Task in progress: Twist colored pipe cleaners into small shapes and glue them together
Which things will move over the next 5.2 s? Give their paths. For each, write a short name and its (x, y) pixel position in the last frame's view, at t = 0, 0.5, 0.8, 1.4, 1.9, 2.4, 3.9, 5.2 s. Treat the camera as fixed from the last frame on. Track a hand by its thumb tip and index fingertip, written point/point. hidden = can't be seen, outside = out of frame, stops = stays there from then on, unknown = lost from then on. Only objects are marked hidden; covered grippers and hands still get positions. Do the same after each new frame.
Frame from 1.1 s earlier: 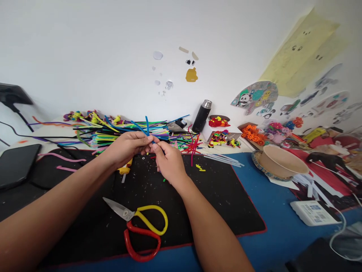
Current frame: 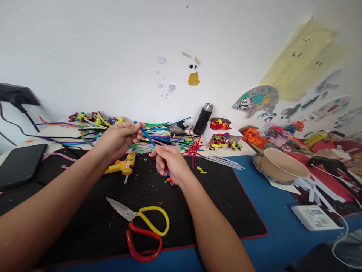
blue pipe cleaner: (147, 136) (148, 137) (152, 140) (156, 149) (154, 143) (151, 142) (167, 133) (160, 136)
left hand: (144, 125)/(144, 128) (150, 131)/(148, 135) (154, 136)/(153, 139) (156, 142)/(156, 146) (153, 135)/(153, 139) (150, 130)/(150, 135) (147, 146)/(148, 131) unknown
right hand: (156, 145)/(153, 156) (153, 147)/(150, 154) (154, 145)/(150, 154) (157, 143)/(152, 155) (155, 144)/(153, 157) (155, 145)/(153, 156) (168, 138)/(164, 146) (160, 142)/(157, 151)

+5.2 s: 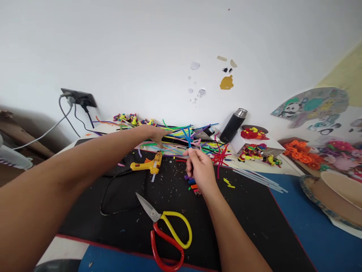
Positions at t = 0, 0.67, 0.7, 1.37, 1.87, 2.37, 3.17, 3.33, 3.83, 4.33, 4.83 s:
blue pipe cleaner: (189, 141) (181, 144) (180, 144) (180, 143) (174, 145) (170, 148) (158, 159) (157, 163) (155, 164) stops
bundle of multicolored pipe cleaners: hidden (165, 121) (166, 120) (167, 118) (167, 119) (167, 124) (167, 136) (167, 135) (170, 128) (169, 131) (170, 136)
right hand: (189, 148)/(184, 156) (183, 151)/(178, 159) (182, 152)/(177, 160) (182, 152)/(177, 159) (177, 156)/(172, 162) (174, 158)/(172, 165) (165, 168)/(165, 172) (163, 170)/(164, 173) (162, 172)/(164, 174) stops

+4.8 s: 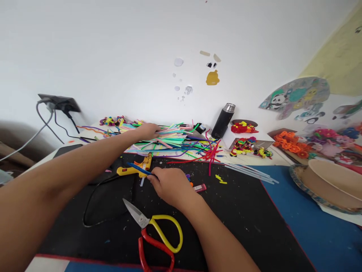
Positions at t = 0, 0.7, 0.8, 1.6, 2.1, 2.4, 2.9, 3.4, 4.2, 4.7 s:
blue pipe cleaner: (141, 169) (164, 141) (165, 141) (157, 142) (152, 143) (152, 144) (152, 145) (156, 143) (165, 151) (166, 149)
left hand: (159, 135)/(159, 133) (158, 130)/(161, 134) (164, 140)/(169, 143) (161, 143)/(160, 149) (157, 144)/(154, 149) (155, 143)/(154, 146) (150, 136)/(149, 139) (160, 145)/(160, 150) (161, 145)/(163, 144) (164, 150)/(166, 150)
right hand: (149, 177)/(154, 178) (167, 151)/(161, 159) (168, 150)/(162, 158) (164, 153)/(159, 162) (161, 154)/(157, 164) (160, 154)/(159, 166) (161, 154)/(159, 166) (163, 152)/(161, 164) (165, 152)/(165, 152) (166, 151)/(166, 153)

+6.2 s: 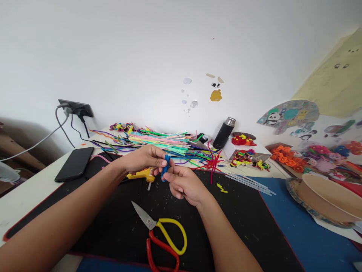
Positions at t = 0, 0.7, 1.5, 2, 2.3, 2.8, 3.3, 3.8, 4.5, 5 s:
blue pipe cleaner: (166, 165) (169, 158) (170, 157) (170, 158) (170, 157) (166, 162) (165, 160) (168, 161) (168, 157) (167, 158)
left hand: (169, 166)/(170, 169) (176, 157)/(166, 160) (178, 156)/(168, 160) (177, 157)/(168, 160) (177, 158)/(169, 161) (171, 156)/(164, 159) (170, 151)/(161, 156) (173, 153)/(165, 160) (170, 151)/(161, 159) (171, 152)/(160, 159)
right hand: (164, 174)/(166, 179) (170, 162)/(170, 168) (168, 166)/(167, 175) (169, 167)/(167, 176) (169, 167)/(167, 176) (167, 168)/(163, 176) (167, 165)/(166, 175) stops

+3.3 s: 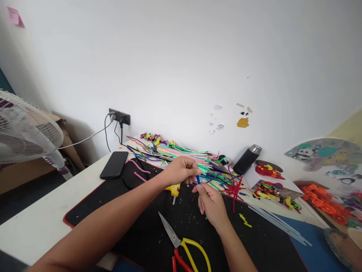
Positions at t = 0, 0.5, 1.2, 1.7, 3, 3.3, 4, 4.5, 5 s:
blue pipe cleaner: (198, 179) (198, 180) (199, 176) (197, 177) (202, 181) (203, 182) (204, 180) (206, 176) (204, 173)
left hand: (208, 173)/(196, 175) (207, 175)/(197, 178) (204, 171)/(193, 177) (203, 172)/(191, 176) (205, 181)/(196, 184) (203, 183)/(198, 188) (208, 181)/(203, 183) (208, 175)/(205, 176) (209, 174)/(203, 177)
right hand: (199, 184)/(194, 193) (198, 184)/(195, 192) (201, 184)/(195, 191) (199, 185)/(194, 192) (209, 179)/(202, 187) (207, 180)/(201, 189) (209, 179)/(204, 191) (214, 177)/(208, 190) (209, 179)/(203, 188)

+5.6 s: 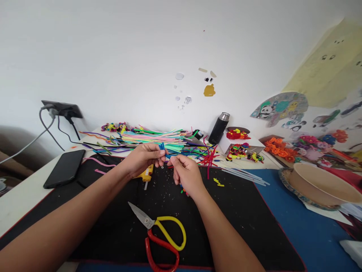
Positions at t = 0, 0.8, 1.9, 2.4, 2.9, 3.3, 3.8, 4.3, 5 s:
blue pipe cleaner: (165, 152) (168, 164) (166, 172) (166, 172) (170, 168) hidden hidden hidden (171, 159)
left hand: (167, 153)/(165, 156) (173, 173)/(166, 176) (167, 177)/(163, 183) (167, 174)/(164, 179) (173, 168)/(169, 174) (174, 165)/(166, 173) (162, 164)/(161, 170) (163, 161)/(165, 164) (165, 160)/(169, 159)
right hand: (172, 156)/(169, 166) (170, 159)/(173, 171) (167, 166)/(168, 167) (167, 164)/(166, 167) (169, 159)/(170, 162) (170, 159)/(170, 161) (168, 163)/(167, 166) (170, 160)/(172, 165) (172, 157)/(174, 164)

